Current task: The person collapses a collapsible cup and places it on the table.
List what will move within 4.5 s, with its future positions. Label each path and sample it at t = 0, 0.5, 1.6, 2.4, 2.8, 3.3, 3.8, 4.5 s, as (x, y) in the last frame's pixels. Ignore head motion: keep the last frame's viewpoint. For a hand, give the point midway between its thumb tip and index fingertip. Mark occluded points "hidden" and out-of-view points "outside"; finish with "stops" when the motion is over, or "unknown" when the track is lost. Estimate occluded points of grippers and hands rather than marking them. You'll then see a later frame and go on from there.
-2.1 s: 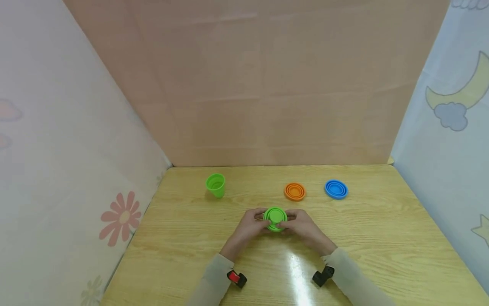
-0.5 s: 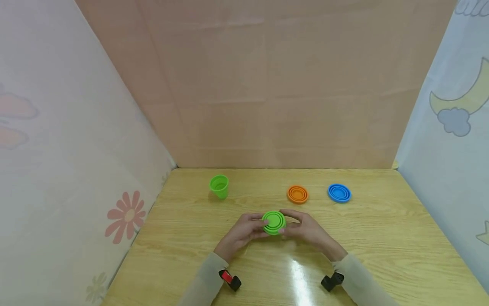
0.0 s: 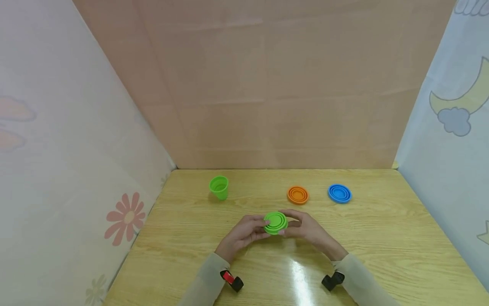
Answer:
green collapsible cup: (275, 223) (276, 222) (278, 223) (276, 226) (274, 227) (270, 221) (265, 210) (258, 197)
left hand: (276, 224) (274, 224) (274, 225) (272, 227) (270, 226) (266, 220) (260, 209) (254, 195)
right hand: (283, 224) (285, 225) (287, 226) (289, 225) (288, 227) (285, 223) (279, 211) (270, 196)

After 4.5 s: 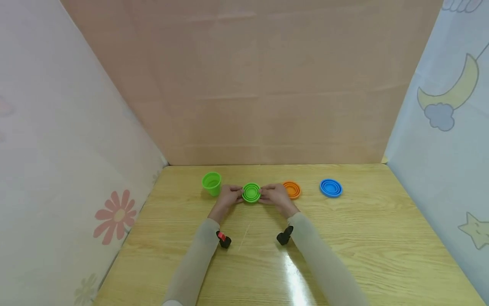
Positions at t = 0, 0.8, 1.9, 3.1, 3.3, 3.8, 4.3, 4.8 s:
green collapsible cup: (212, 184) (212, 184) (212, 184) (212, 183) (213, 183) (215, 181) (225, 182) (239, 188)
left hand: (247, 191) (247, 189) (217, 208) (209, 187) (210, 186) (212, 184) (223, 184) (237, 192)
right hand: (263, 192) (262, 190) (242, 187) (218, 187) (218, 187) (220, 183) (229, 184) (245, 191)

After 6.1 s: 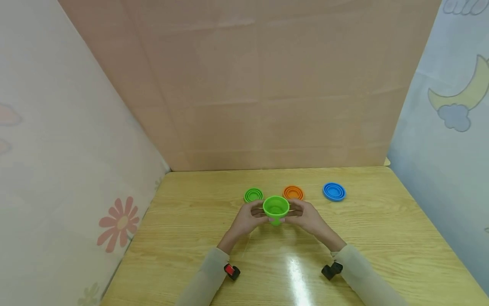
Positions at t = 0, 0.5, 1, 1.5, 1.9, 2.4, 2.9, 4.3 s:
green collapsible cup: (276, 209) (275, 213) (276, 219) (276, 221) (277, 219) stops

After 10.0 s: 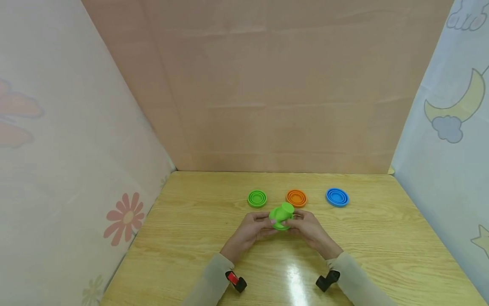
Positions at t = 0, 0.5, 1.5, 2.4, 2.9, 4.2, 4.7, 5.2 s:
green collapsible cup: (281, 217) (279, 217) (277, 219) (278, 223) stops
right hand: (288, 219) (286, 221) (289, 220) (286, 226) stops

